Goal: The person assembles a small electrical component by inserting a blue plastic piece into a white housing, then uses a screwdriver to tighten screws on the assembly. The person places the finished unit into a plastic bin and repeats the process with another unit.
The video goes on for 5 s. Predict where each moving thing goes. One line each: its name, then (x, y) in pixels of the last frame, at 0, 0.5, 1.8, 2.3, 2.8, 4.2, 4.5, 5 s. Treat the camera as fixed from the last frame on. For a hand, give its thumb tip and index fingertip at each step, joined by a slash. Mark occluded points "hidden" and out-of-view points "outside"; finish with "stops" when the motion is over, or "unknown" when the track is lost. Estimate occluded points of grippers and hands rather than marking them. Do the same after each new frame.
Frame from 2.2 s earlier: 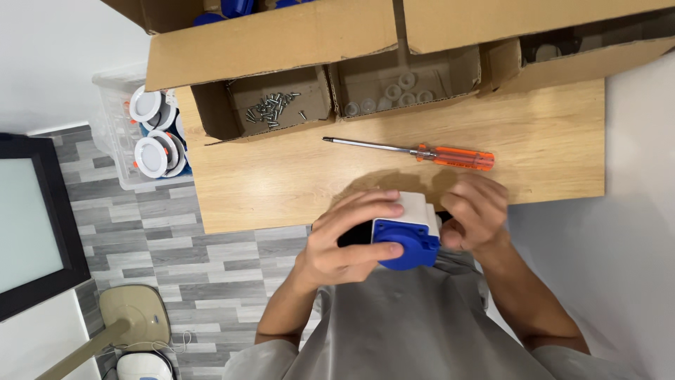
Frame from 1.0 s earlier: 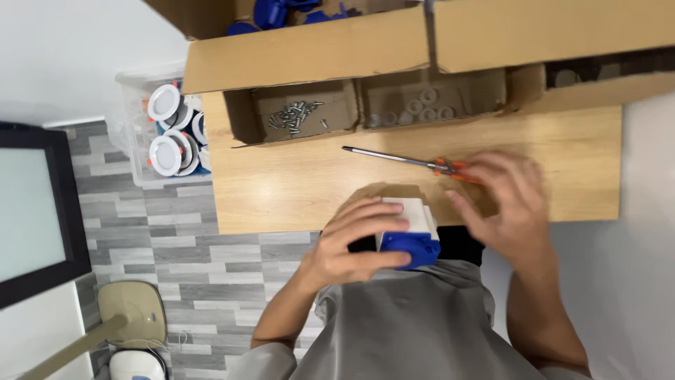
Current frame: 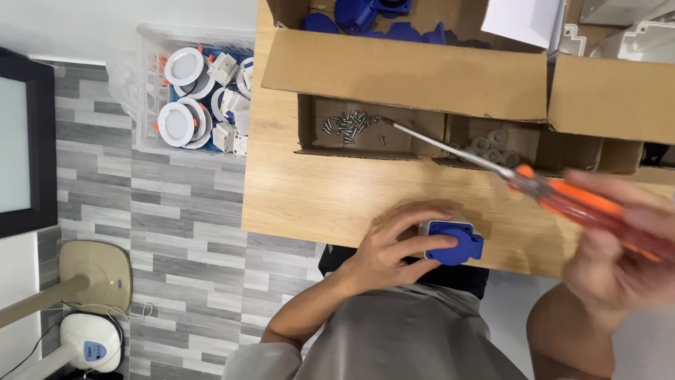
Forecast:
orange-handled screwdriver: (521, 179) (460, 144) (555, 224) (560, 297) (607, 369) (531, 302) (534, 306) (536, 306)
small silver screw: hidden hidden (423, 187) (427, 261) (450, 306) (402, 269) (402, 276) (411, 277)
small silver screw: hidden hidden (396, 119) (386, 164) (377, 203) stops
left hand: (444, 249)/(453, 241) (445, 250)/(453, 238) (453, 269)/(438, 214) (413, 274)/(403, 240) (374, 226)/(344, 195) (399, 273)/(402, 270) (399, 281)/(404, 271) (403, 282)/(411, 283)
right hand: (601, 233)/(630, 211) (503, 166)/(519, 157) (626, 259)/(667, 259) (623, 334)/(666, 338) outside (607, 330)/(616, 320) (612, 337)/(620, 327) (612, 339)/(625, 326)

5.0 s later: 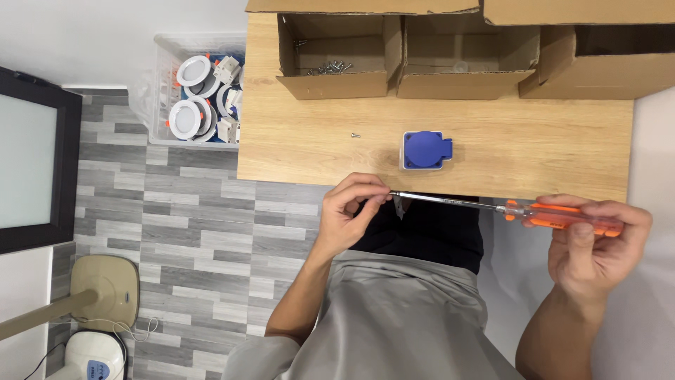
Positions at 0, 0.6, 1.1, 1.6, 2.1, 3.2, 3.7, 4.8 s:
blue and white socket assembly: (425, 150) (425, 150) (427, 160) (421, 166) stops
orange-handled screwdriver: (510, 210) (581, 195) (575, 152) (567, 138) (515, 140) (495, 140) (499, 151) (489, 161)
small silver screw: (389, 193) (416, 196) (449, 168) (455, 165) (467, 171) (457, 172) (462, 173) hidden
left hand: (381, 196)/(388, 193) (418, 195)/(421, 168) (439, 173)/(450, 154) (444, 170)/(441, 154) (426, 189)/(444, 155) stops
right hand: (582, 222)/(595, 213) outside/(644, 173) outside/(625, 120) outside (539, 130)/(572, 39) (500, 135)/(532, 54) (499, 136)/(513, 85) (529, 164)/(491, 116)

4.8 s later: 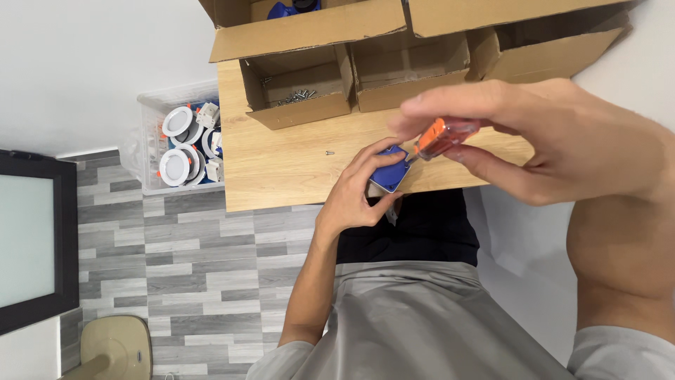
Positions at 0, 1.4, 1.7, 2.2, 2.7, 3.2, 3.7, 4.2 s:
orange-handled screwdriver: (422, 151) (425, 134) (424, 138) (426, 134) (430, 134) (429, 146) (429, 138) (426, 145)
right hand: (457, 148)/(410, 113) (390, 130)/(411, 73) (413, 139)/(406, 80) (400, 139)/(406, 84) (379, 154)/(425, 89) (455, 144)/(423, 92) (395, 135)/(424, 90) (459, 143)/(426, 98)

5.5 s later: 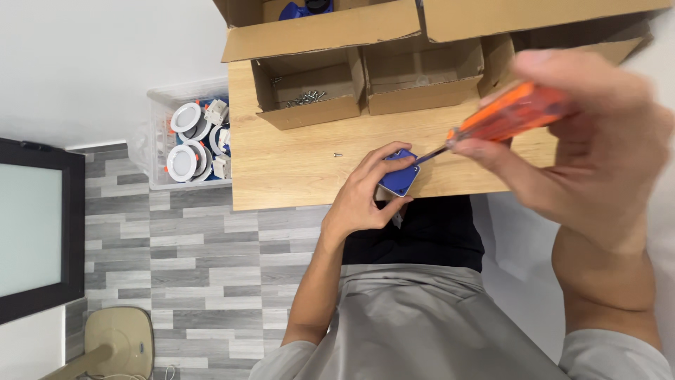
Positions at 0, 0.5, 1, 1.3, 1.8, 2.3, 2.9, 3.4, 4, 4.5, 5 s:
blue and white socket assembly: (398, 175) (398, 175) (396, 175) (396, 175) (396, 175) (396, 175) (396, 175) (397, 177) (393, 179) (393, 181) (393, 188)
orange-handled screwdriver: (456, 140) (373, 129) (371, 129) (385, 127) (416, 150) (428, 155) (497, 192) (509, 180) (479, 171) (459, 170) (457, 162)
small silver screw: (337, 155) (337, 155) (337, 155) (327, 152) (333, 168) (342, 171) (387, 215) (416, 202) (407, 196) (408, 193) (411, 191)
left hand: (411, 195)/(411, 161) (412, 196)/(408, 155) (339, 190)/(326, 172) (314, 175)/(303, 159) (340, 172)/(336, 164) (345, 174)/(343, 162) (402, 231)/(394, 192) (385, 202)/(413, 157) (388, 195)/(409, 162) (397, 196)/(407, 162) (409, 204)/(406, 169)
right hand: (457, 143)/(525, 64) (395, 131)/(399, 104) (386, 127)/(403, 93) (419, 120)/(449, 85) (471, 139)/(515, 109) (486, 147)/(529, 118) (590, 179)/(638, 113) (591, 168)/(641, 108) (541, 157)/(583, 104) (496, 155)/(529, 102) (450, 146)/(508, 75)

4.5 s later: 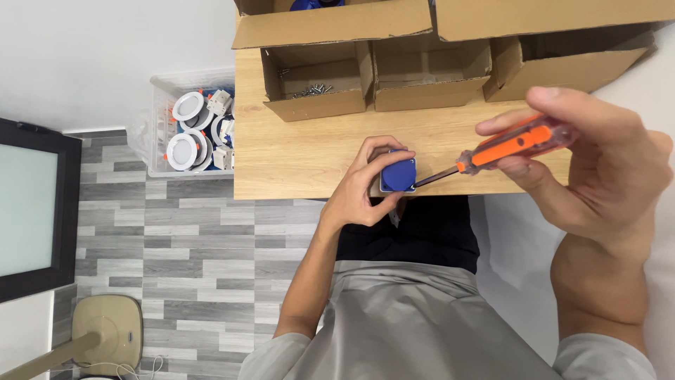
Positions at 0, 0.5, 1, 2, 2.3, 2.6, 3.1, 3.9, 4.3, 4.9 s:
orange-handled screwdriver: (466, 164) (464, 156) (465, 157) (459, 160) (459, 175) (457, 170) (453, 168) (446, 167) (456, 164) (456, 158)
left hand: (400, 191)/(412, 157) (411, 200)/(410, 165) (410, 199)/(410, 166) (392, 204)/(410, 169) (392, 204)/(409, 167) (392, 204)/(410, 168) (393, 203)/(411, 168) (398, 202)/(412, 165) (398, 202)/(412, 162) (410, 197)/(414, 154)
right hand: (503, 150)/(539, 99) (457, 140)/(520, 71) (496, 165)/(511, 92) (449, 179)/(484, 97) (525, 165)/(475, 138) (494, 175)/(486, 120) (440, 167)/(475, 130) (469, 182)/(478, 114) (431, 160)/(493, 106) (482, 164)/(491, 93)

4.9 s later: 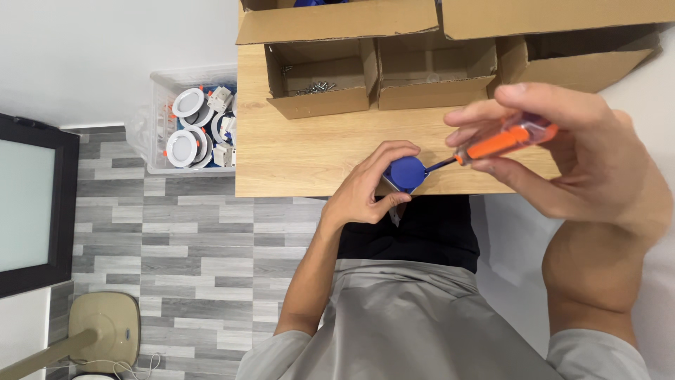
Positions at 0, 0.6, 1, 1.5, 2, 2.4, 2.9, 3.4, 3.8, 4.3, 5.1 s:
orange-handled screwdriver: (463, 156) (465, 153) (462, 154) (461, 151) (462, 149) (459, 150) (458, 145) (461, 156) (454, 152) (457, 158) (464, 128)
left hand: (414, 195)/(418, 153) (414, 196)/(418, 154) (414, 196)/(417, 153) (414, 196)/(417, 154) (413, 196)/(416, 153) (415, 203)/(417, 154) (411, 200)/(418, 155) (412, 199)/(419, 155) (413, 200)/(419, 155) (418, 207)/(417, 158) (421, 187)/(406, 145)
right hand: (488, 163)/(502, 91) (437, 147)/(506, 95) (480, 155)/(487, 104) (480, 156)/(495, 80) (422, 157)/(492, 100) (491, 158)/(483, 85) (439, 139)/(485, 85) (491, 157)/(475, 99) (460, 150)/(481, 85) (432, 146)/(467, 98) (445, 118)/(480, 61)

